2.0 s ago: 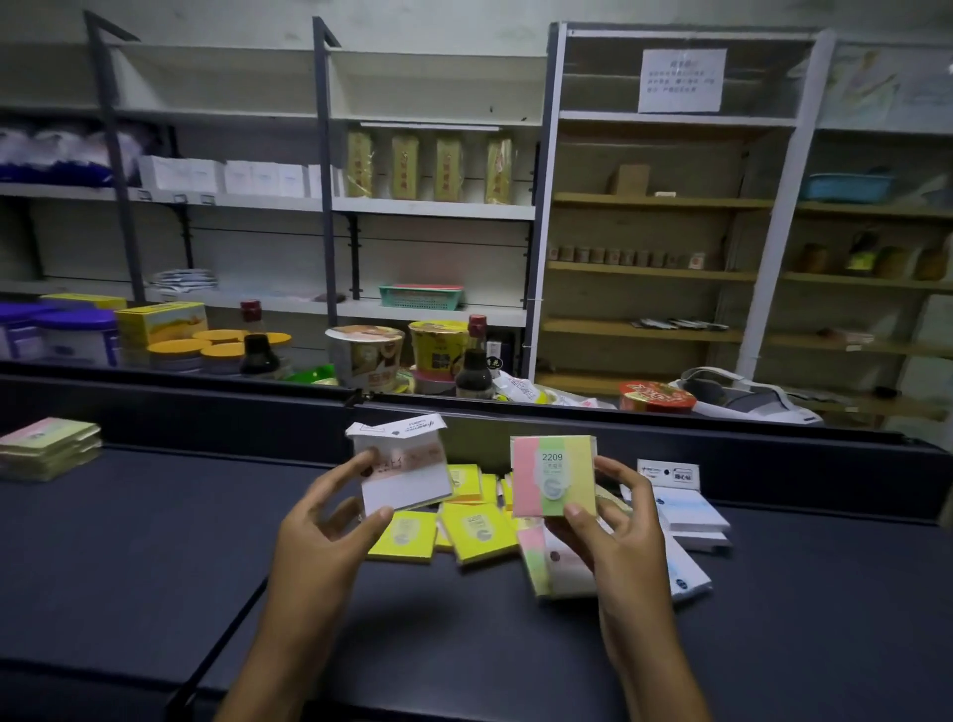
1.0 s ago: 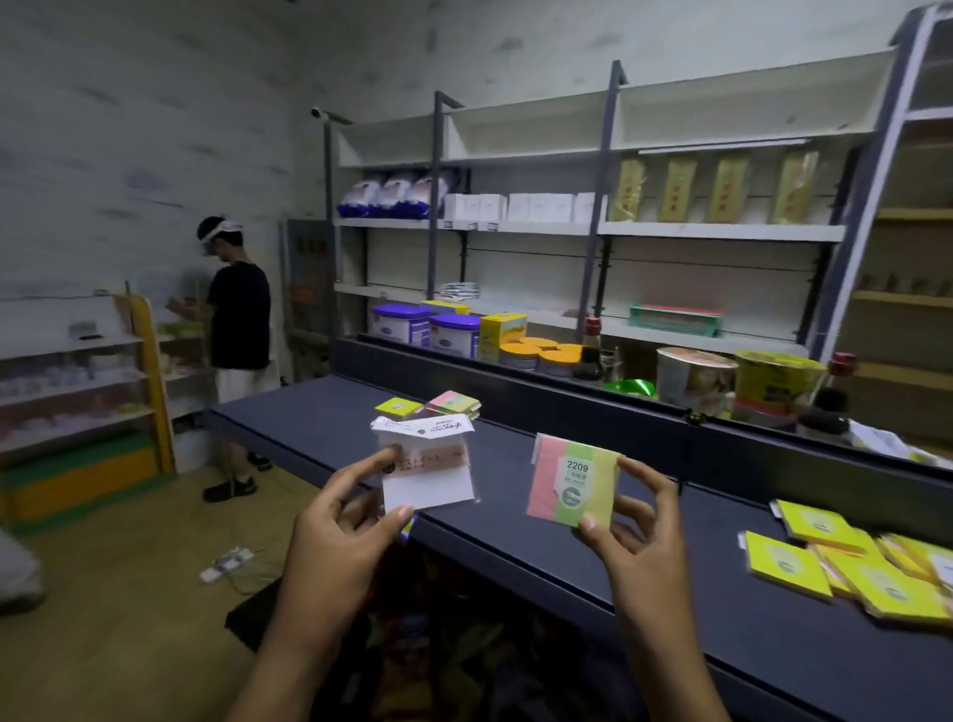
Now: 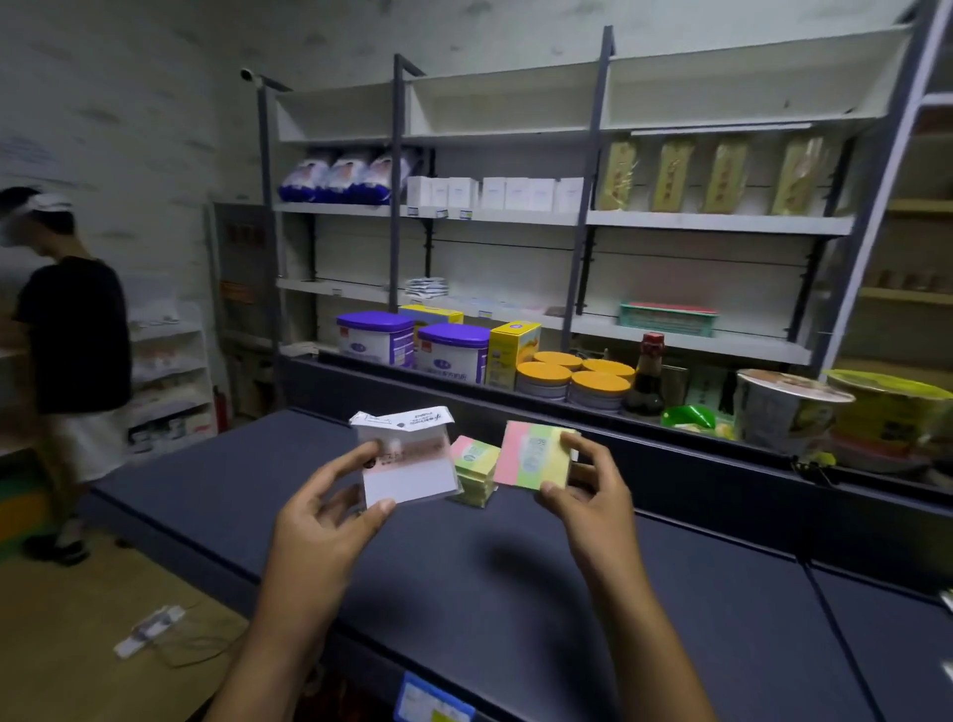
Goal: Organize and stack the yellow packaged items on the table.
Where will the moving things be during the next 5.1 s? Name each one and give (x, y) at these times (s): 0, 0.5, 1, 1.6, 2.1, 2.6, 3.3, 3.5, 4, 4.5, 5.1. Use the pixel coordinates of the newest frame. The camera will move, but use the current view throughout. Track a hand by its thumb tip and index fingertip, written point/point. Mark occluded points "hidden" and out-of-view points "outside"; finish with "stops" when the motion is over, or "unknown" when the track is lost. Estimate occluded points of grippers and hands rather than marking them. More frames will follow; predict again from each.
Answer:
white notepad pack with pink stripe: (407, 457) (339, 443) (377, 433) (569, 492) (570, 511) (563, 506) (555, 499) stops
pink-green-yellow sticky note pack: (535, 456) (472, 446) stops
left hand: (392, 506)/(383, 451) (316, 479)/(308, 430) (358, 465)/(351, 418) (544, 502)/(551, 469) (539, 502)/(548, 486) (590, 491)/(587, 477) outside outside outside outside outside
right hand: (541, 488)/(556, 438) (476, 450)/(492, 425) (491, 455)/(508, 440) (622, 504)/(641, 464) (599, 507)/(618, 469) (645, 537)/(667, 503) outside outside outside outside outside

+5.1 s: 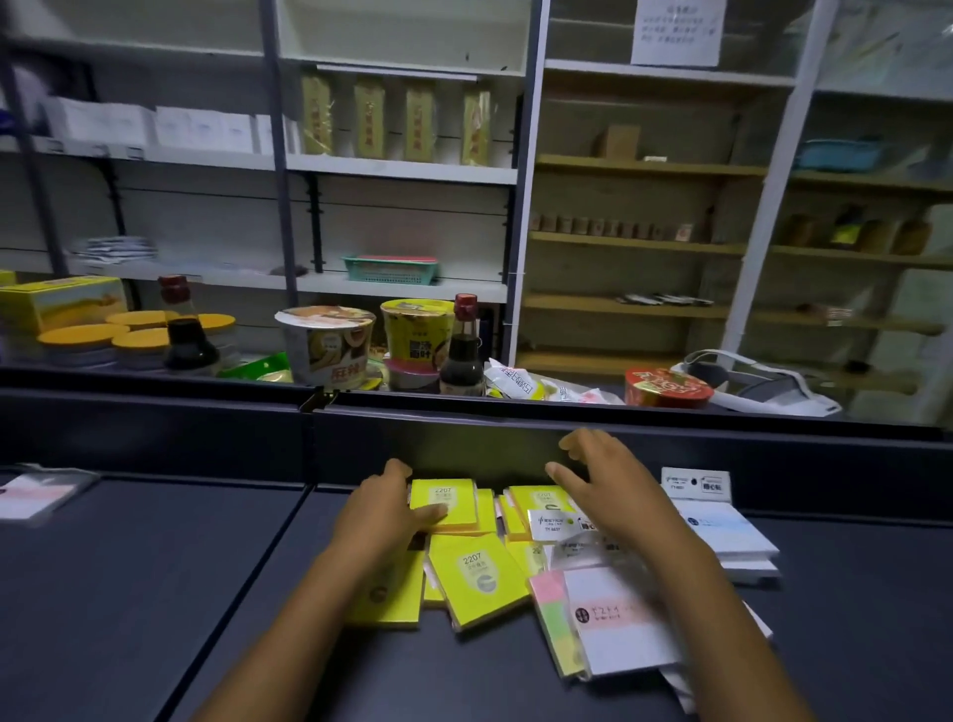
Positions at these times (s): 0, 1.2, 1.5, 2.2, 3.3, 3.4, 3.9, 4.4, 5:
yellow sticky note pack: (444, 502) (462, 450) (451, 447) (272, 545) hidden hidden outside outside outside
pink-green-yellow sticky note pack: hidden (605, 512) (608, 493) (488, 500) outside outside outside outside outside
left hand: (445, 505)/(407, 473) (448, 459)/(447, 441) (438, 458)/(435, 440) (245, 576)/(206, 523) unknown
right hand: (548, 460)/(560, 442) (592, 516)/(646, 540) (607, 499)/(628, 476) (524, 546)/(536, 492) outside outside outside outside outside

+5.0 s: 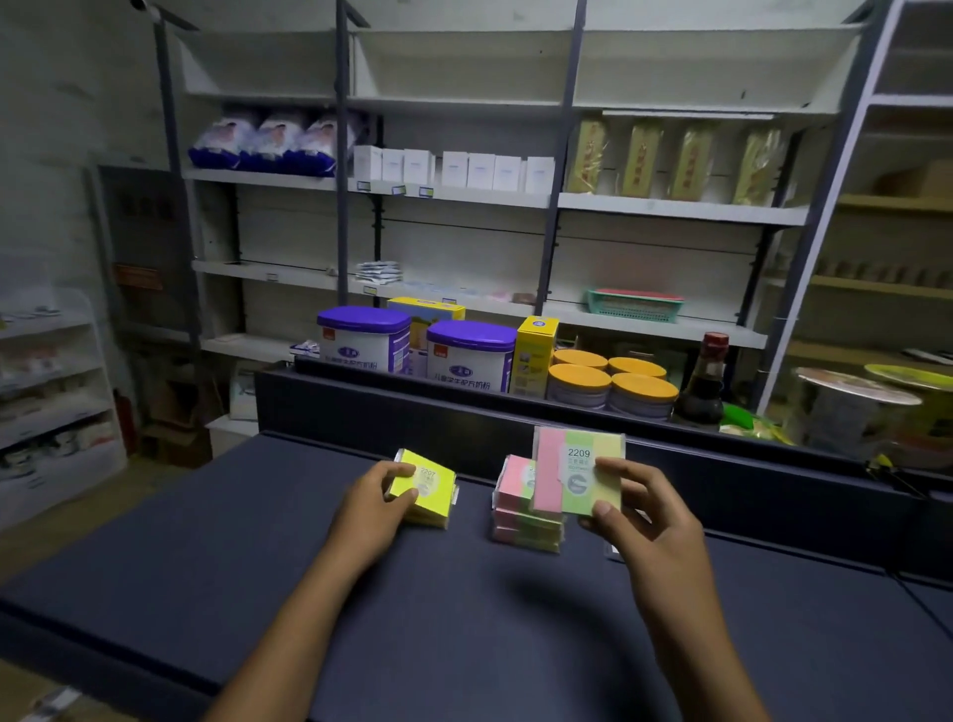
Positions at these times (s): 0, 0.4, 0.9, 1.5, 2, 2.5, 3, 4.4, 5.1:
yellow sticky note pack: (424, 482) (432, 494) (447, 495) stops
pink-green-yellow sticky note pack: (578, 472) (574, 444) (558, 433) (537, 466) (530, 471) stops
left hand: (414, 489)/(414, 470) (422, 491)/(415, 479) (462, 452)/(455, 440) (444, 462)/(442, 455) (456, 469)/(454, 462) (705, 554)/(685, 522) outside outside outside
right hand: (598, 503)/(597, 470) (588, 470)/(587, 437) (565, 446)/(568, 422) (546, 470)/(546, 457) (562, 490)/(565, 473) (824, 626)/(839, 585) outside outside outside

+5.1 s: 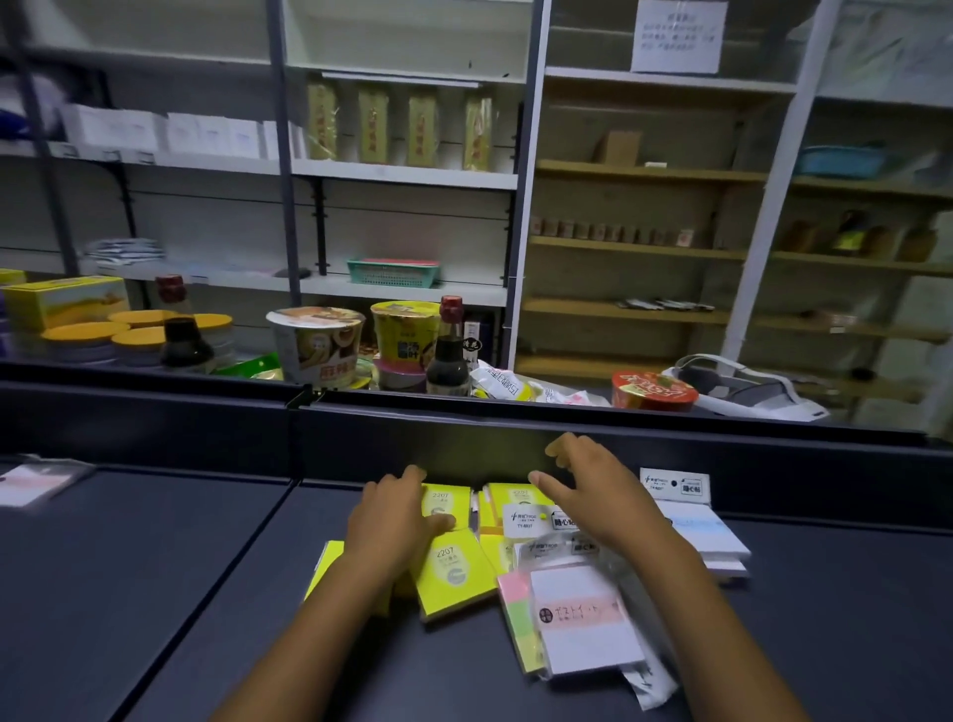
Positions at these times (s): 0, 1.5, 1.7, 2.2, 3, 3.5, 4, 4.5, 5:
yellow sticky note pack: (445, 506) (432, 431) (424, 429) (409, 445) outside outside outside outside outside
yellow sticky note pack: (517, 497) (515, 488) (510, 476) (523, 451) (183, 642) outside outside outside outside
left hand: (454, 513)/(421, 470) (424, 442)/(409, 418) (417, 439)/(402, 415) (397, 461)/(377, 433) outside unknown
right hand: (531, 470)/(547, 450) (520, 502)/(543, 493) (517, 493)/(536, 470) (541, 469)/(555, 449) outside/(209, 657) outside outside outside outside

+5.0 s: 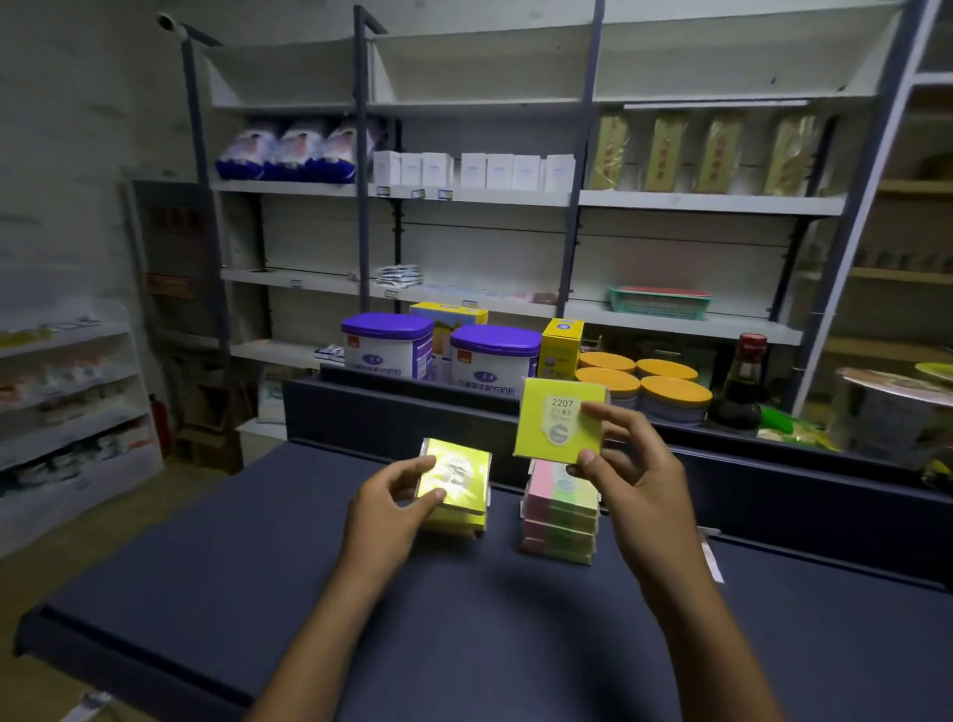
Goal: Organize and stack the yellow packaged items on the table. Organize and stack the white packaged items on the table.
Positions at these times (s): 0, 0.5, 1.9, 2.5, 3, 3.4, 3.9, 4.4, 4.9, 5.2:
yellow sticky note pack: (560, 420) (523, 397) (456, 484) (467, 488) stops
left hand: (441, 494)/(435, 460) (447, 496)/(441, 478) (385, 471)/(381, 470) (450, 466)/(444, 448) (804, 581)/(767, 542) outside outside outside outside outside
right hand: (582, 453)/(582, 411) (545, 422)/(542, 382) (475, 502)/(471, 476) (548, 478)/(554, 445) outside outside unknown

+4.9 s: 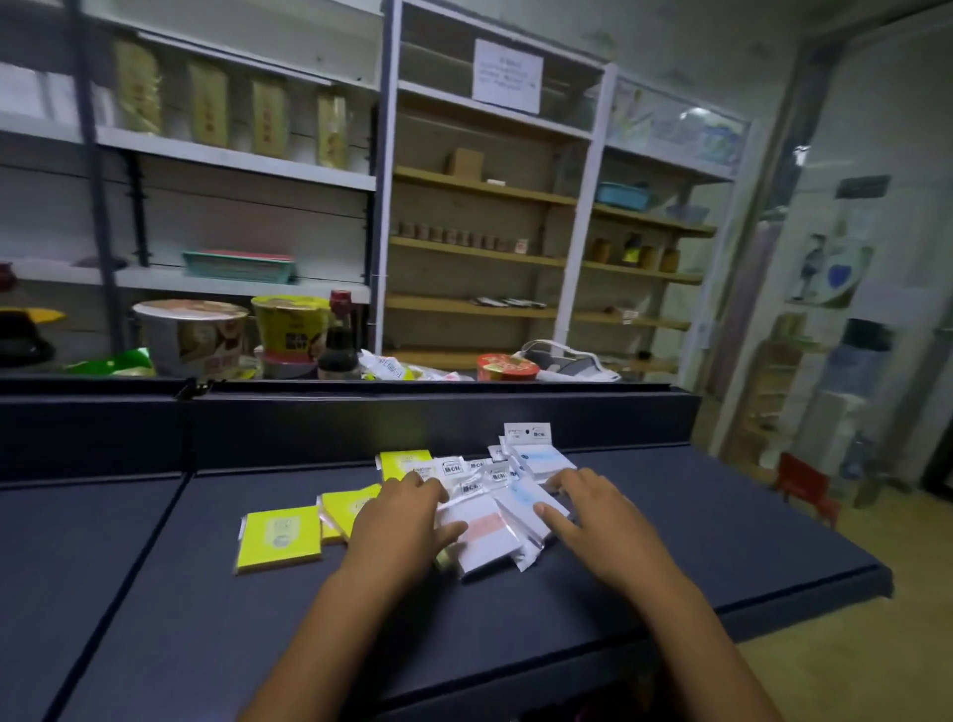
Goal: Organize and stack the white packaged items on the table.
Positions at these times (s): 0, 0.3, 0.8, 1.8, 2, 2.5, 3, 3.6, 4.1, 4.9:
white notepad pack with pink stripe: (479, 529) (480, 530) (493, 510) (451, 476) (448, 476) (437, 492) (258, 590) outside outside outside
white notepad pack with blue stripe: (526, 503) (526, 503) (526, 503) (532, 501) (539, 499) (557, 487) (477, 532) (21, 710) outside outside
left hand: (466, 517)/(448, 490) (489, 554)/(454, 494) (481, 518)/(484, 481) (437, 482)/(419, 457) (433, 483)/(429, 470) (419, 498)/(424, 485) (239, 643)/(215, 586) unknown
right hand: (538, 500)/(545, 481) (543, 490)/(544, 474) (553, 480)/(552, 466) (541, 518)/(553, 500) (562, 498)/(569, 489) (558, 523)/(585, 480) (492, 565)/(511, 530) outside outside outside

